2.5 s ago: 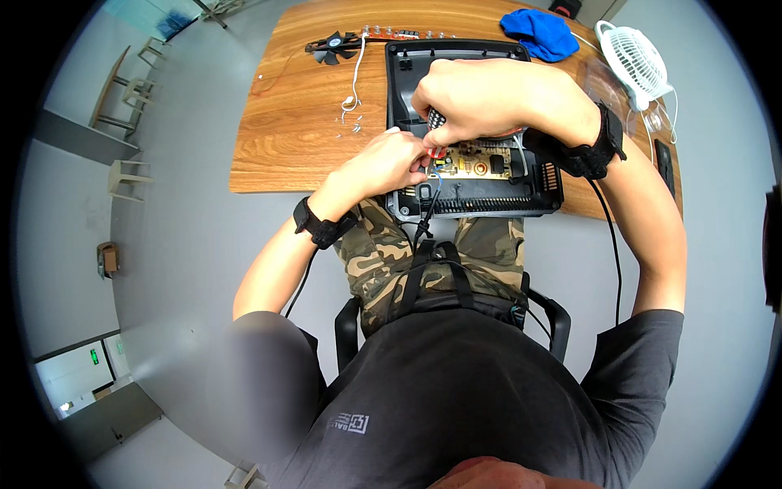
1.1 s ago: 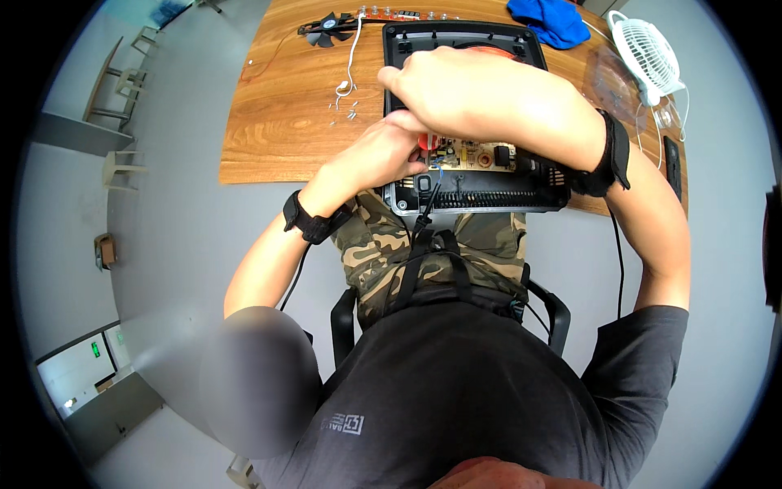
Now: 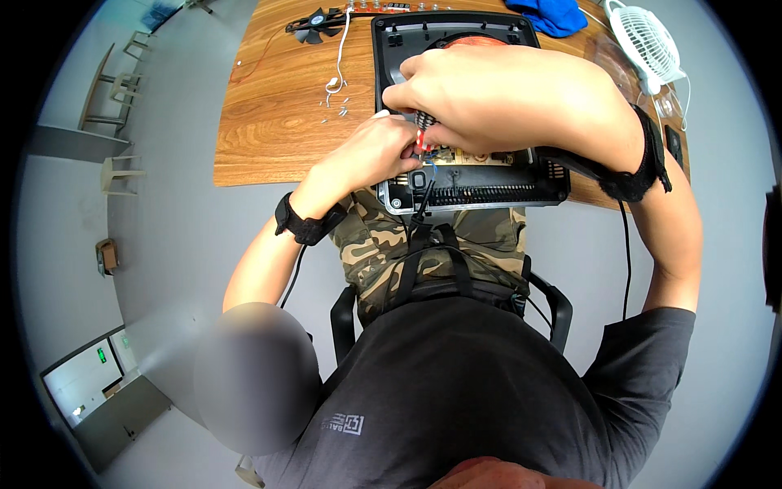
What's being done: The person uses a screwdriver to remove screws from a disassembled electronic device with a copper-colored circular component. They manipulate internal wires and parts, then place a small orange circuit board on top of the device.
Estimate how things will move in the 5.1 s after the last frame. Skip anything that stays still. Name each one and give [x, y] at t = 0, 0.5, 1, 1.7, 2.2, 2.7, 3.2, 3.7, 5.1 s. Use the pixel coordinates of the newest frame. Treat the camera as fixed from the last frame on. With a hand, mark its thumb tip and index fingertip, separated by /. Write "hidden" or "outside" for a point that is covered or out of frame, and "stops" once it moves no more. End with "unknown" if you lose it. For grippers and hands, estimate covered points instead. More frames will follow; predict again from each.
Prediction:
left hand: [416, 165]/[412, 147] [421, 164]/[425, 140] [421, 165]/[430, 140] [416, 163]/[416, 147] [417, 163]/[420, 142] [416, 164]/[418, 144] [420, 167]/[428, 146] [414, 162]/[418, 145] [410, 159]/[414, 144]
right hand: [436, 129]/[417, 103] [409, 117]/[397, 95] [420, 142]/[420, 123] [402, 121]/[406, 94] [405, 121]/[415, 102] [408, 118]/[414, 96] [433, 131]/[418, 110] [428, 132]/[442, 121] [435, 117]/[423, 101]

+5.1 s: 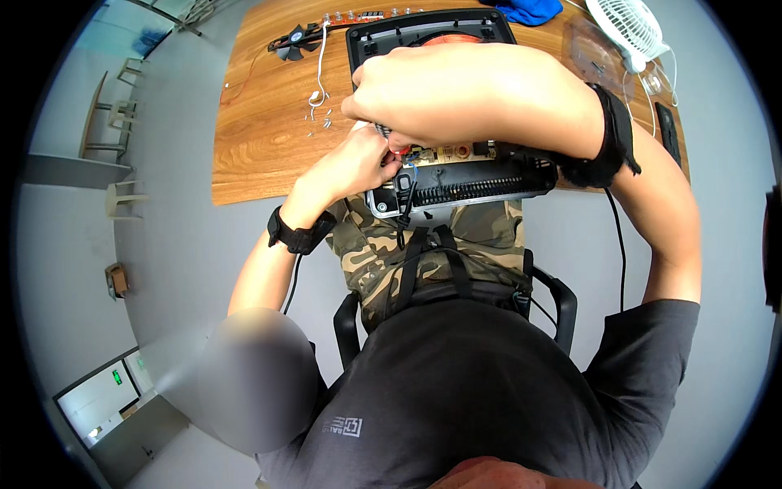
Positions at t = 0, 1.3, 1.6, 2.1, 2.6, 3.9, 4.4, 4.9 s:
red and white screwdriver: [391, 138] [385, 143] [390, 142] [398, 140] [406, 138] [569, 75] [589, 135] [579, 142]
right hand: [405, 120]/[392, 106] [398, 132]/[406, 125] [382, 142]/[400, 116] [399, 135]/[409, 116] [409, 144]/[413, 124] [587, 83]/[582, 65] [599, 149]/[601, 131] [581, 159]/[588, 140]

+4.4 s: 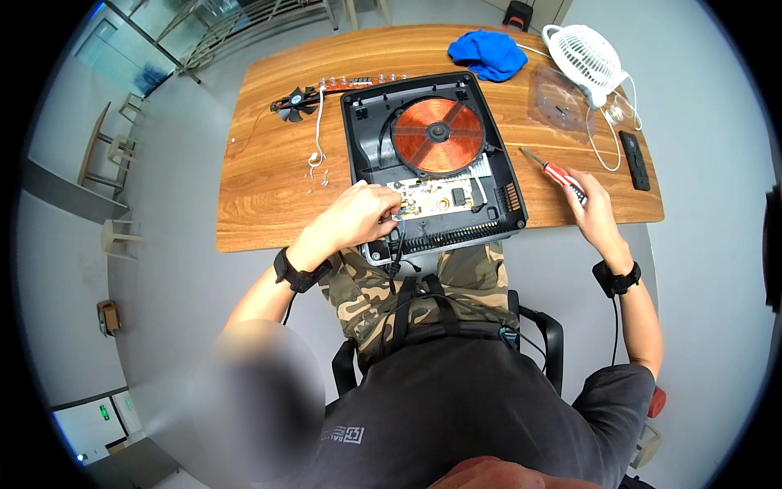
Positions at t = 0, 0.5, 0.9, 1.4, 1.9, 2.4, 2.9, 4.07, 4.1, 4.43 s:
round copper induction coil: [440, 132] [440, 132] [440, 132] [440, 132] [439, 133] [440, 134] [432, 153] [444, 178] stops
left hand: [391, 222]/[389, 213] [392, 223]/[389, 216] [392, 226]/[387, 219] [389, 189]/[389, 168] [402, 158]/[410, 145] [402, 167]/[414, 149] [397, 194]/[399, 181] [396, 212]/[410, 198] stops
right hand: [568, 188]/[569, 171] [553, 199]/[559, 181] [547, 193]/[554, 175] [548, 169]/[559, 153] [474, 126]/[483, 118] [472, 119]/[480, 121] [467, 134]/[470, 135] [484, 171]/[496, 171] stops

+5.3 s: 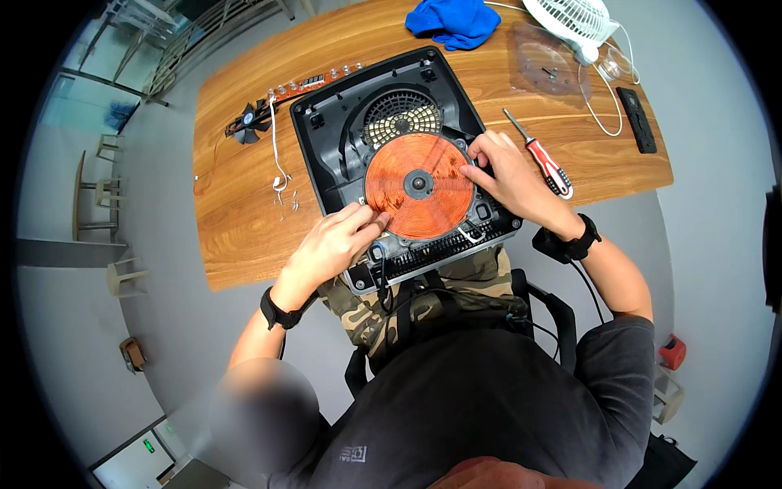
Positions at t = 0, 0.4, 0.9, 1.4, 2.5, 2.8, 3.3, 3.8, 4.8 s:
left hand: [373, 235]/[385, 218] [374, 237]/[382, 224] [377, 235]/[377, 230] [378, 234]/[373, 233] [375, 234]/[379, 226] [374, 235]/[380, 225] [371, 235]/[385, 220] stops
right hand: [465, 171]/[477, 159] [463, 175]/[480, 167] [457, 174]/[476, 167] [452, 167]/[470, 162] [448, 161]/[464, 155] stops

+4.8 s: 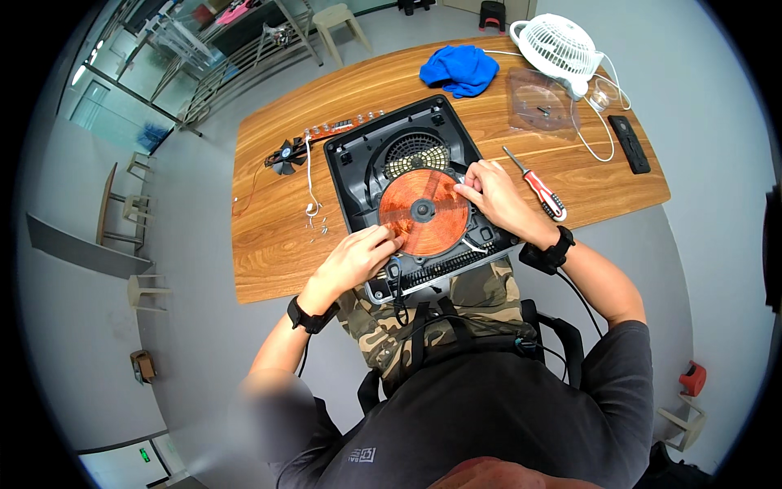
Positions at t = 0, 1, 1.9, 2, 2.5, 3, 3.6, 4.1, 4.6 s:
red and white screwdriver: [536, 186] [536, 186] [536, 186] [536, 186] [536, 183] [541, 167] [461, 179] [454, 187] [450, 189]
left hand: [388, 254]/[400, 241] [388, 256]/[401, 241] [301, 241]/[304, 235] [302, 242]/[304, 237] [315, 238]/[313, 235] [319, 229]/[314, 227] [404, 219]/[408, 208] [409, 221]/[412, 213] [399, 213]/[397, 207]
right hand: [456, 190]/[473, 189] [456, 188]/[473, 188] [468, 179]/[479, 182] [482, 176]/[488, 177] [538, 192]/[541, 175] [546, 176]/[547, 164] [488, 184]/[469, 163] [480, 190]/[461, 173] [481, 190]/[460, 172]

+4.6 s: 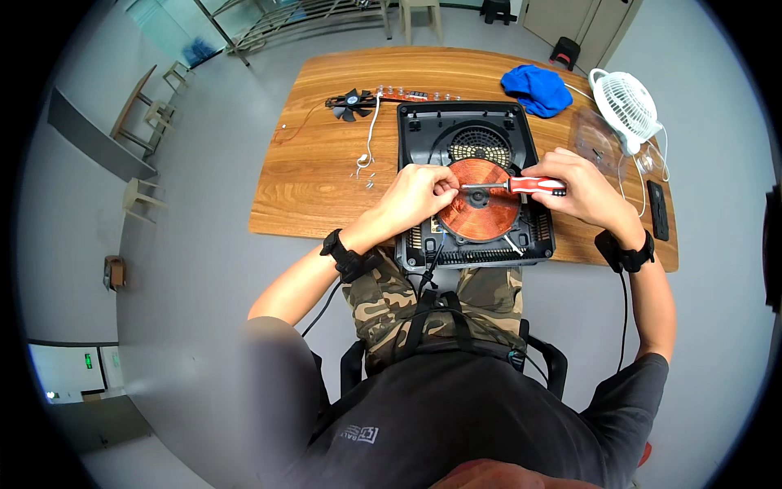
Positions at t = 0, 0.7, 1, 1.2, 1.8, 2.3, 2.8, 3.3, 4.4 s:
red and white screwdriver: [520, 185] [517, 190] [514, 193] [512, 195] [509, 184] [518, 192] [508, 199] [501, 200] [475, 207]
small silver screw: [462, 187] [463, 191] [462, 196] [461, 203] [461, 211] [473, 229] [467, 236] [465, 236] [460, 240]
left hand: [454, 192]/[452, 187] [454, 196]/[457, 187] [456, 201]/[459, 192] [457, 205]/[463, 192] [458, 216]/[463, 203] [440, 220]/[455, 213] [438, 224]/[458, 215] unknown
right hand: [540, 198]/[528, 175] [538, 201]/[527, 179] [536, 204]/[523, 181] [530, 205]/[520, 178] [522, 184]/[515, 161] [526, 183]/[523, 163] [511, 204]/[507, 174] [502, 208]/[500, 175] [473, 225]/[473, 190]

